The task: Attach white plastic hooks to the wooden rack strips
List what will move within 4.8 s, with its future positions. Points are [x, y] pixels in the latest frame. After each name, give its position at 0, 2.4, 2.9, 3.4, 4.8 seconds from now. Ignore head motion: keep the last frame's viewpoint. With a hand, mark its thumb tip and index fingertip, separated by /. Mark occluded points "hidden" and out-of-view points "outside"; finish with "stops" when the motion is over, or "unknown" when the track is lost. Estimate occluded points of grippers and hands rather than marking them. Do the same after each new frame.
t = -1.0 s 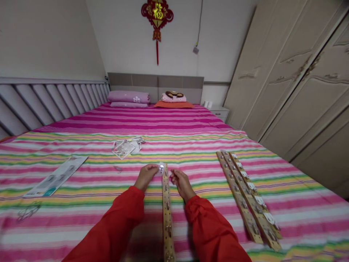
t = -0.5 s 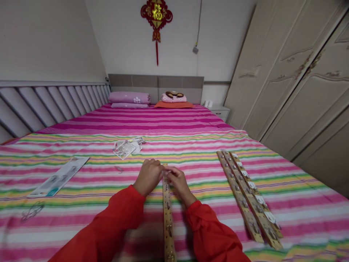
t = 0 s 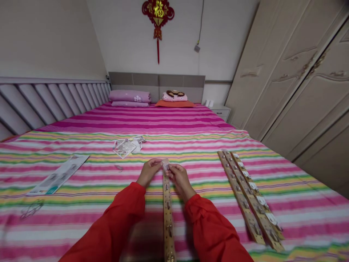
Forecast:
wooden rack strip: [168, 214] [168, 214] [168, 214] [168, 214] [185, 229]
left hand: [165, 163]/[163, 160] [165, 167]/[162, 163] [164, 166]/[162, 162] [156, 172]/[156, 169] [154, 193]/[154, 191]

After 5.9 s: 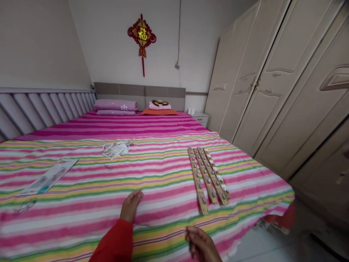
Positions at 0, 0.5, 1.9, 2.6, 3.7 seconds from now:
wooden rack strip: [197, 180] [197, 180] [196, 179] [166, 176] [113, 171]
left hand: [143, 194]/[141, 191] [145, 227]/[141, 198] [155, 218]/[153, 206] [162, 201]/[154, 192] [104, 166]/[107, 166]
right hand: [190, 233]/[188, 228] [177, 222]/[193, 193] [209, 207]/[205, 212] [172, 200]/[169, 200] [120, 188]/[118, 190]

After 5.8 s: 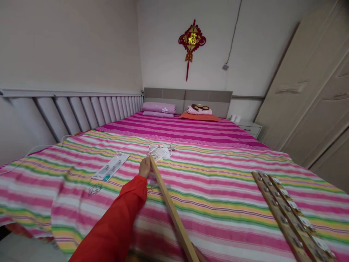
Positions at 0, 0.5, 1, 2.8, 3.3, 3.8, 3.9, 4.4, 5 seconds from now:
wooden rack strip: [171, 207] [173, 202] [175, 197] [177, 201] stops
wooden rack strip: [279, 215] [279, 215] [279, 215] [167, 176] [169, 178] [166, 184] [167, 185] [171, 203] [194, 201]
left hand: [149, 154]/[152, 161] [167, 176]/[165, 172] [179, 199]/[177, 197] [167, 183]/[170, 189] [157, 171]/[158, 179] [160, 165]/[163, 170] [158, 166]/[162, 172] [154, 158]/[157, 161] [163, 171]/[164, 168]

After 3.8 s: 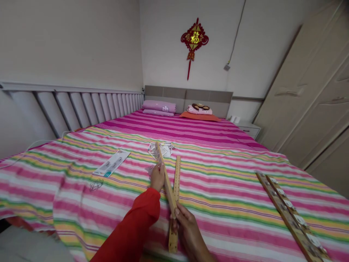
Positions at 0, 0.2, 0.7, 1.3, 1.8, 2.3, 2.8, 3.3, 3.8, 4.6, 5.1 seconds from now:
wooden rack strip: [166, 181] [167, 182] [171, 199] [194, 198] [185, 193] stops
wooden rack strip: [285, 217] [285, 217] [285, 217] [285, 217] [285, 217] [285, 217] [294, 226] [280, 226] [200, 187] [170, 182] [174, 185]
left hand: [161, 163]/[164, 168] [159, 164]/[163, 169] [155, 155]/[158, 159] [164, 168]/[165, 165] [187, 204]/[185, 190] [185, 203]/[183, 189] [185, 202]/[183, 190] [186, 203]/[184, 189] [195, 209]/[187, 194] [168, 174]/[170, 176] [167, 170]/[171, 169]
right hand: [176, 209]/[172, 202] [178, 213]/[173, 206] [189, 243]/[182, 228] [204, 242]/[199, 231] [192, 227]/[182, 219] outside outside outside [209, 228]/[208, 220] [176, 215]/[173, 205] [180, 219]/[177, 210]

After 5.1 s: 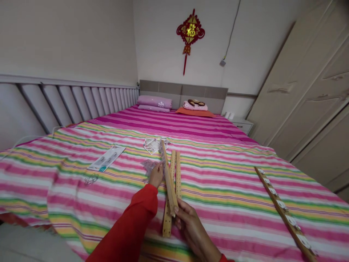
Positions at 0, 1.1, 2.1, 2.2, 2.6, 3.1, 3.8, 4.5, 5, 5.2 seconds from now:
wooden rack strip: [168, 178] [169, 196] [185, 202] [187, 202] [190, 191] [186, 185] stops
wooden rack strip: [283, 211] [283, 211] [283, 211] [283, 211] [283, 211] [283, 211] [283, 208] [199, 175] [167, 175] [166, 177]
left hand: [162, 164]/[165, 163] [151, 152]/[155, 156] [150, 153]/[153, 153] [152, 156]/[154, 153] [182, 191]/[182, 181] [183, 200]/[183, 186] [181, 198]/[182, 185] [206, 203]/[195, 186] [167, 172]/[169, 173] [163, 167]/[163, 165]
right hand: [173, 207]/[171, 200] [188, 244]/[180, 227] unknown

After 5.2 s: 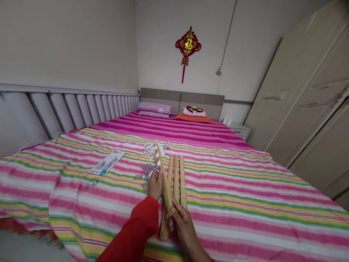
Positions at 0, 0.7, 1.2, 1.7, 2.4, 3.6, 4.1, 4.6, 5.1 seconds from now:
wooden rack strip: [165, 180] [163, 184] [167, 195] [168, 200] [200, 194] [196, 193] stops
left hand: [162, 170]/[162, 169] [156, 164]/[159, 168] [157, 158]/[158, 160] [153, 158]/[155, 162] [164, 170]/[164, 166] [177, 260]/[178, 239] outside [165, 193]/[171, 218] [163, 195]/[167, 222]
right hand: [171, 206]/[168, 196] [172, 214]/[169, 202] [180, 225]/[174, 214] [184, 233]/[179, 221] [213, 231]/[207, 221] outside unknown

